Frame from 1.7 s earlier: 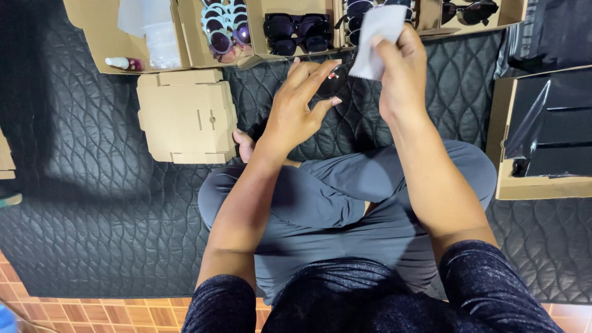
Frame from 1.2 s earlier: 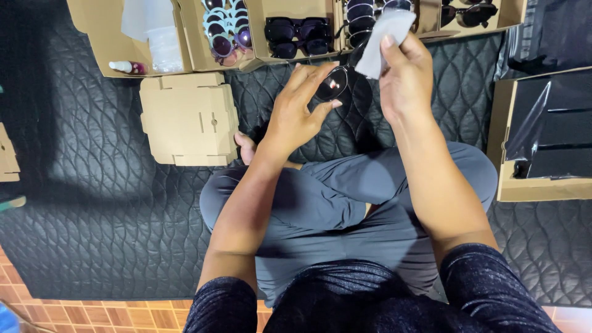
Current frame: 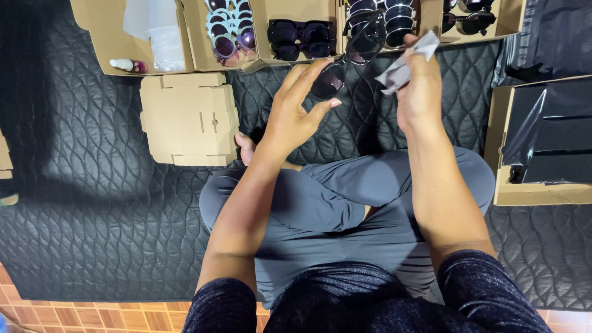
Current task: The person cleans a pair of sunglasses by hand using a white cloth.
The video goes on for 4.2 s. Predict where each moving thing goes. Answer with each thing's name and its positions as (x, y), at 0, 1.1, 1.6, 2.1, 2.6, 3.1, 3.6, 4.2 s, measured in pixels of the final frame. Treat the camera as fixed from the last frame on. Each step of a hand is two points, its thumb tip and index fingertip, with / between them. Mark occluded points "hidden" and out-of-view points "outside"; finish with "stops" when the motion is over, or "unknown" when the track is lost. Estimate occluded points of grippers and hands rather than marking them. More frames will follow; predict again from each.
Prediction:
dark round metal-frame sunglasses: (346, 60) (344, 63) (343, 75) (348, 68) (334, 77) (347, 62) (345, 70) (344, 63)
white cleaning cloth: (405, 63) (387, 57) (374, 34) (379, 29) (360, 38) (426, 43) (369, 46) (367, 47)
right hand: (409, 55)/(405, 39) (399, 50)/(394, 40) (376, 58)/(366, 54) (384, 54)/(377, 44) (363, 67)/(355, 59) (426, 41)/(434, 35) (382, 65)/(369, 43) (378, 61)/(371, 41)

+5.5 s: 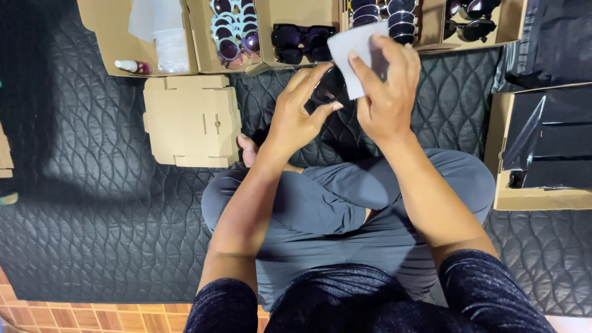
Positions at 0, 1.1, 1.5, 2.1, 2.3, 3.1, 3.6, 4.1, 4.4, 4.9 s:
dark round metal-frame sunglasses: (335, 78) (334, 78) (336, 73) (350, 50) (360, 48) (344, 60) (350, 58) (355, 48) (353, 54) (347, 59)
white cleaning cloth: (356, 56) (359, 64) (359, 59) (330, 86) (327, 81) (330, 96) (325, 91) (336, 75) (339, 81) (324, 100)
left hand: (342, 104)/(331, 65) (341, 103)/(329, 65) (339, 102)/(332, 65) (326, 101)/(329, 73) (326, 106)/(329, 71) (322, 102)/(333, 65) (327, 104)/(331, 73) (329, 104)/(332, 73) (326, 105)/(333, 72) (317, 105)/(331, 64)
right hand: (374, 71)/(356, 53) (376, 73)/(359, 57) (370, 73)/(358, 54) (340, 102)/(329, 87) (335, 99)/(323, 83) (340, 113)/(325, 101) (337, 107)/(324, 94) (344, 97)/(330, 80) (347, 98)/(336, 85) (338, 114)/(326, 102)

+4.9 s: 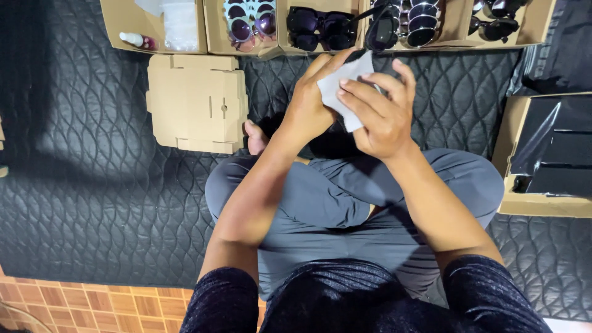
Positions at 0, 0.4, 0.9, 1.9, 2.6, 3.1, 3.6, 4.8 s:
dark round metal-frame sunglasses: (370, 46) (367, 51) (380, 51) (364, 67) (369, 63) (359, 68) (372, 58) (369, 53)
white cleaning cloth: (344, 88) (438, 81) (344, 101) (451, 89) (327, 115) (394, 100) (334, 104) (337, 96)
left hand: (332, 93)/(353, 49) (361, 98)/(355, 50) (346, 110)/(353, 83) (358, 111)/(353, 63) (342, 106)/(346, 74) (351, 112)/(349, 69) (334, 110)/(344, 85) (338, 107)/(341, 80)
right hand: (358, 103)/(346, 90) (441, 77)/(443, 67) (361, 106)/(359, 111) (445, 99)/(462, 91) (346, 123)/(330, 117) (407, 111)/(402, 107) (357, 124)/(341, 107) (357, 119)/(338, 101)

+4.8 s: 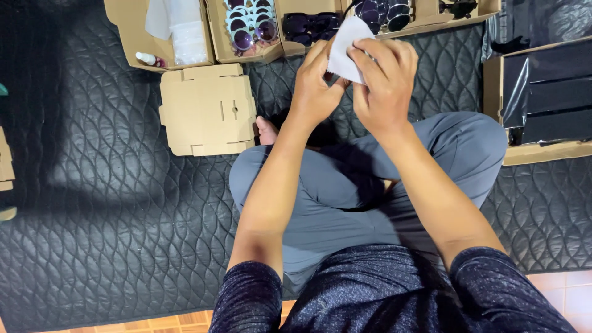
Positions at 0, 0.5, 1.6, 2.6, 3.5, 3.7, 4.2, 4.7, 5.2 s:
dark round metal-frame sunglasses: (366, 19) (364, 23) (368, 16) (359, 25) (352, 23) (362, 16) (332, 63) (351, 24) (357, 22)
white cleaning cloth: (349, 50) (345, 59) (348, 44) (337, 63) (335, 64) (343, 38) (343, 35) (340, 63) (342, 58)
left hand: (346, 75)/(346, 47) (342, 69)/(344, 31) (349, 73)/(350, 51) (336, 69)/(341, 42) (336, 63)/(335, 25) (344, 69)/(337, 35) (342, 68)/(335, 29) (339, 68)/(336, 26) (337, 73)/(340, 44)
right hand: (368, 68)/(350, 53) (366, 73)/(350, 62) (369, 57)/(352, 47) (349, 74)/(339, 69) (352, 75)/(337, 62) (362, 59)/(350, 42) (365, 55)/(346, 35) (351, 66)/(342, 66) (351, 63)/(337, 60)

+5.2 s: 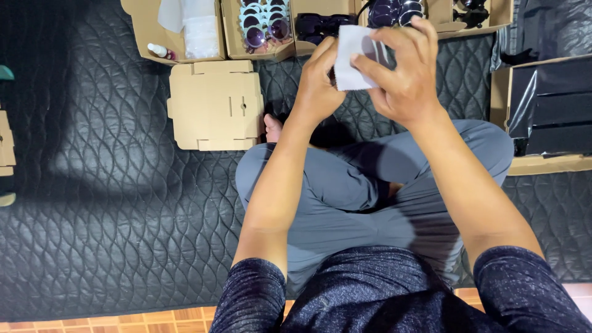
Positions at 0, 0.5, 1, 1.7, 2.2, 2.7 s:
dark round metal-frame sunglasses: (374, 23) (364, 28) (371, 24) (375, 21) (349, 58) (373, 26)
white cleaning cloth: (359, 57) (406, 41) (352, 60) (356, 57) (368, 37) (349, 56)
left hand: (350, 73)/(355, 44) (363, 68)/(353, 25) (351, 65)/(356, 40) (350, 67)/(355, 30) (358, 74)/(356, 29) (346, 72)/(353, 44)
right hand: (368, 63)/(354, 59) (422, 53)/(414, 52) (360, 66)/(350, 62) (373, 76)/(358, 60) (382, 67)/(375, 44) (368, 71)/(354, 57)

